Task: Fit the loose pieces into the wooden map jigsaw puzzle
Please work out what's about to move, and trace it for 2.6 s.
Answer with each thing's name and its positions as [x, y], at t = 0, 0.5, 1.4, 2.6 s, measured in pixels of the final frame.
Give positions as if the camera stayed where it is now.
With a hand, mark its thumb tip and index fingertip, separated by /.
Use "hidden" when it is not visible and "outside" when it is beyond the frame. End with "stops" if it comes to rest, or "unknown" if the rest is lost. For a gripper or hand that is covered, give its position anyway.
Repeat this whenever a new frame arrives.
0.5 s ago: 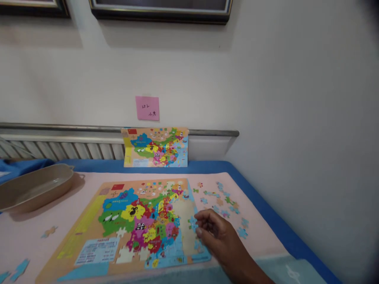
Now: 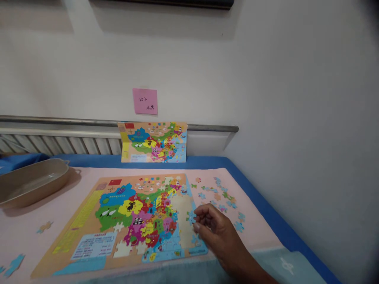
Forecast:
light blue jigsaw piece: [192, 218] [196, 217] [173, 235] [169, 236]
right hand: [196, 224]/[194, 217] [196, 224]/[199, 218] [175, 241]/[180, 237] [172, 242]/[176, 238]

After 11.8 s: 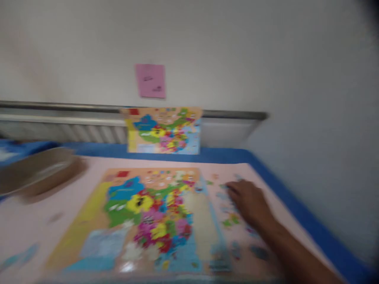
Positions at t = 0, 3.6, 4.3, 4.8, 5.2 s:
green and blue jigsaw piece: hidden hidden [245, 188] [253, 187] [254, 188]
right hand: [236, 190]/[233, 192] [242, 190]/[237, 190] [253, 190]/[247, 185] [259, 190]/[254, 183] [259, 191]/[253, 184]

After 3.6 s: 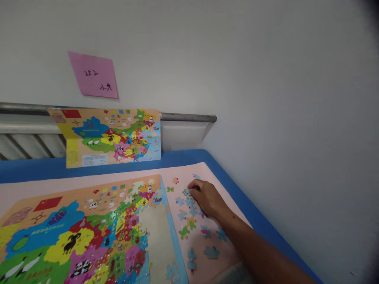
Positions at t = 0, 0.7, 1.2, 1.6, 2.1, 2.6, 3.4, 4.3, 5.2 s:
green and blue jigsaw piece: hidden [195, 189] [201, 187] [200, 188] [138, 267] outside outside outside outside
light blue jigsaw piece: hidden hidden hidden [191, 201] outside outside outside outside outside
right hand: [193, 191]/[189, 193] [201, 189]/[197, 185] [205, 189]/[202, 182] [204, 190]/[199, 184] [144, 272]/[145, 262] outside outside outside outside

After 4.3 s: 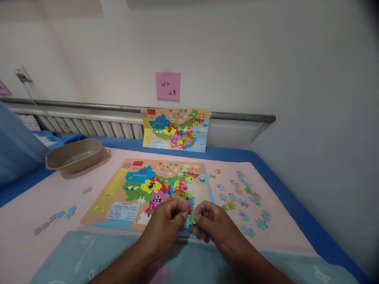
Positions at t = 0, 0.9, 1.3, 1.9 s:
green and blue jigsaw piece: [192, 219] [192, 218] [198, 218] [199, 219]
right hand: [194, 216]/[195, 216] [194, 218]/[194, 215] [195, 222]/[194, 213] [196, 224]/[194, 214]

